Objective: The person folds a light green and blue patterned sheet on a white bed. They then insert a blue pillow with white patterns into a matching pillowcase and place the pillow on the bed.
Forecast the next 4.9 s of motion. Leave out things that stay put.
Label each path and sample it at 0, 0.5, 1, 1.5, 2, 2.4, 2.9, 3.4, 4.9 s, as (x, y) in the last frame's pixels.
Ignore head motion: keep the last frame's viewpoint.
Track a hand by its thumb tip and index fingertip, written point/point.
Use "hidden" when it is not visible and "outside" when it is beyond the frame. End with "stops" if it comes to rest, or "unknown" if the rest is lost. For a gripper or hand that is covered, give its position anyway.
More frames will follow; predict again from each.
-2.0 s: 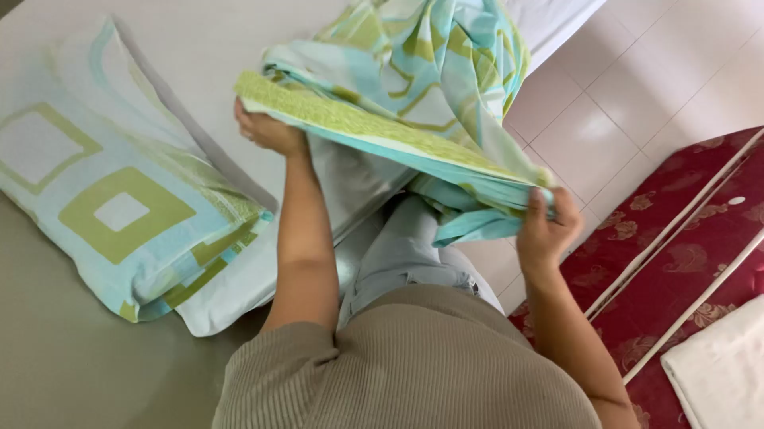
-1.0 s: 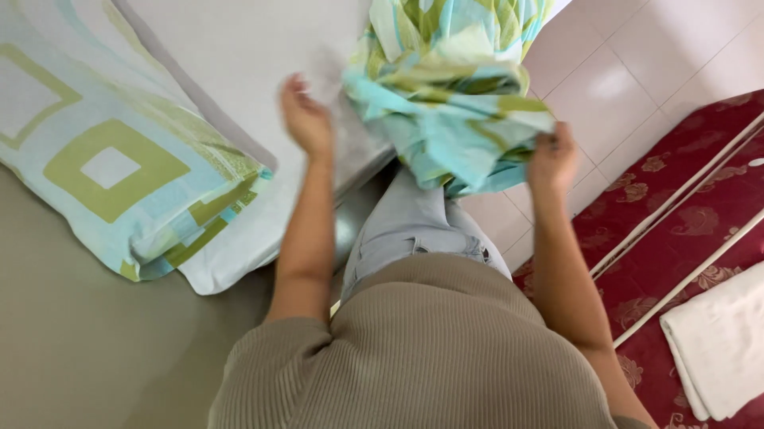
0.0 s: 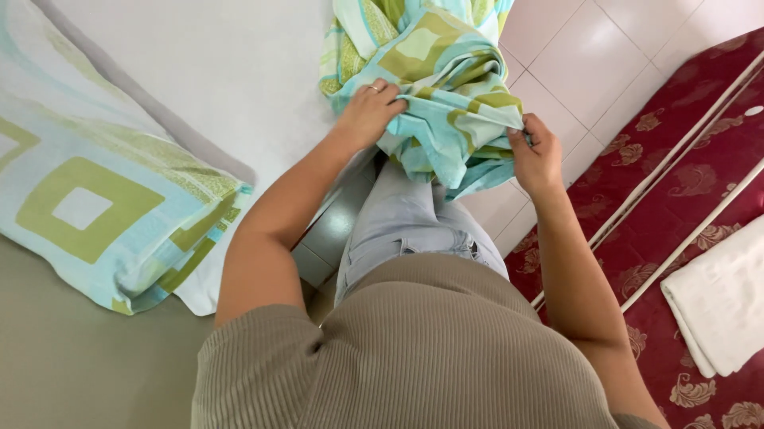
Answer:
green and blue patterned sheet: (430, 86) (432, 70) (433, 79) (442, 83) (438, 62) (433, 92) (419, 99) (424, 95) (420, 83)
left hand: (393, 117)/(403, 111) (463, 158)/(467, 136) (463, 162)/(480, 121) (470, 29)/(456, 4) (441, 84)/(442, 69) (441, 139)/(456, 120) (465, 136)/(469, 135) (456, 155)/(460, 147) (455, 87)/(461, 81)
right hand: (508, 130)/(509, 129) (502, 164)/(494, 139) (467, 174)/(499, 129) (513, 165)/(523, 161) (495, 153)/(509, 148) (462, 145)/(472, 136) (473, 153)/(471, 134) (479, 154)/(481, 128) (437, 197)/(435, 183)

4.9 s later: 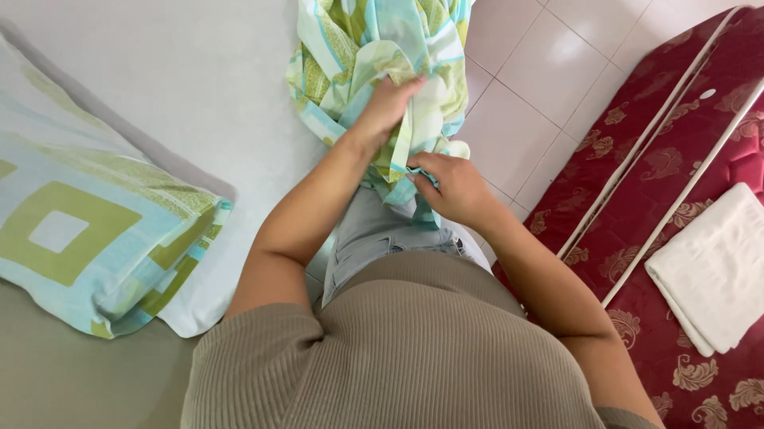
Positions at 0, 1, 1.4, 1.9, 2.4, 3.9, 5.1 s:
green and blue patterned sheet: (388, 74) (379, 69) (381, 65) (369, 73) (368, 75) (391, 86) (378, 86)
left hand: (422, 77)/(428, 73) (407, 88)/(421, 88) (432, 92)/(426, 85) (443, 103)/(441, 96) (447, 103)/(444, 96) (432, 108)/(407, 69) (466, 116)/(457, 115)
right hand: (414, 177)/(411, 164) (471, 103)/(466, 113) (479, 91)/(497, 69) (454, 102)/(465, 88) (459, 105)/(469, 95) (464, 91)/(476, 86) (481, 100)/(482, 82)

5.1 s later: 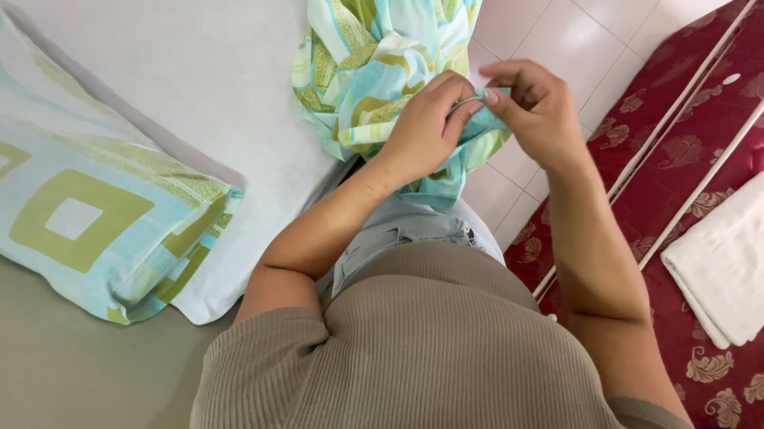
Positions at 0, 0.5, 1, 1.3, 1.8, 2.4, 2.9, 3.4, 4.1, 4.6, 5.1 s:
green and blue patterned sheet: (388, 74) (389, 75) (397, 75) (390, 91) (383, 97) (398, 113) (402, 94) (371, 88) (373, 106) (380, 103) (382, 98)
left hand: (479, 106)/(469, 104) (468, 109)/(460, 103) (187, 10)/(185, 5) (374, 140)/(376, 123) (441, 171)/(439, 161) (398, 92)/(392, 78) (383, 128)/(378, 124) (225, 25)/(212, 17) (311, 65)/(301, 48) (364, 48)/(348, 41) (361, 68)/(365, 65)
right hand: (495, 88)/(497, 69) (493, 104)/(497, 89) (685, 33)/(669, 25) (518, 147)/(506, 140) (449, 161)/(452, 150) (424, 210)/(412, 200) (454, 202)/(441, 193) (457, 227)/(438, 223) (448, 233)/(436, 231) (443, 224)/(433, 224) (448, 217)/(439, 215)

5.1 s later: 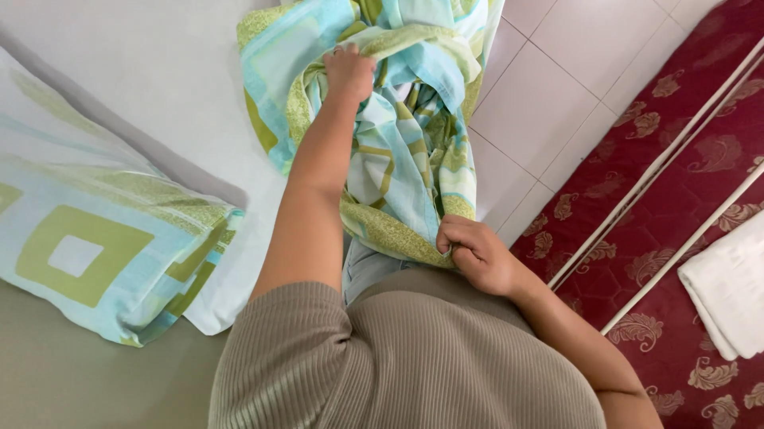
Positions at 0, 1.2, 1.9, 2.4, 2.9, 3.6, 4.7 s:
green and blue patterned sheet: (392, 113) (432, 111) (390, 116) (388, 102) (391, 110) (386, 105) (371, 110)
left hand: (368, 70)/(372, 66) (251, 30)/(253, 33) (291, 80)/(284, 78) (310, 63)/(310, 51) (170, 30)/(177, 40) (265, 133)/(255, 123) (295, 125)/(279, 108)
right hand: (461, 254)/(451, 252) (726, 296)/(688, 292) (528, 255)/(517, 259) (489, 259)/(479, 262) (691, 188)/(668, 196) (485, 198)/(478, 190) (412, 243)/(407, 234)

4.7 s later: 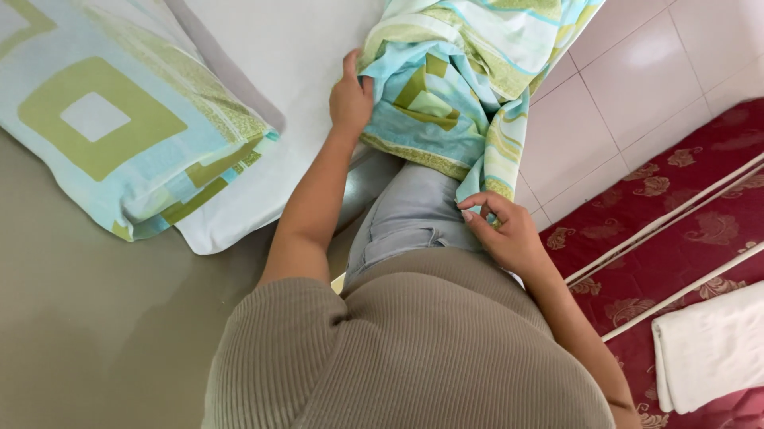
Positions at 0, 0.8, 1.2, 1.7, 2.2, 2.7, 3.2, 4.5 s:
green and blue patterned sheet: (460, 77) (463, 79) (462, 76) (467, 78) (470, 77) (489, 94) (506, 132) hidden
left hand: (366, 72)/(356, 49) (366, 43)/(357, 35) (360, 45)/(352, 45) (362, 51)/(363, 55) (373, 42)/(369, 46) (350, 10)/(351, 6) (304, 11)/(303, 8) unknown
right hand: (466, 217)/(463, 208) (473, 216)/(470, 207) (473, 215)/(470, 207) (473, 214)/(470, 206) (475, 214)/(472, 205) (648, 231)/(645, 227) outside unknown

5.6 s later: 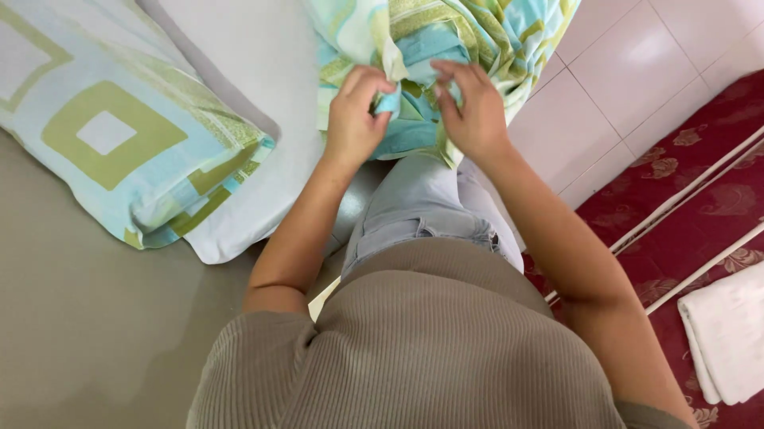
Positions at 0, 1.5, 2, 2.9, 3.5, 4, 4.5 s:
green and blue patterned sheet: (430, 54) (399, 67) (403, 73) (419, 70) (419, 58) (416, 67) (409, 70)
left hand: (385, 101)/(385, 84) (493, 120)/(484, 69) (537, 136)/(540, 120) (537, 153)/(528, 143) (520, 156)/(518, 145) (528, 145)/(521, 133) (534, 144)/(526, 133)
right hand: (438, 93)/(433, 70) (613, 104)/(599, 88) (561, 142)/(585, 116) (560, 138)/(582, 110) (552, 155)/(566, 139) (551, 145)/(568, 131) (541, 145)/(550, 139)

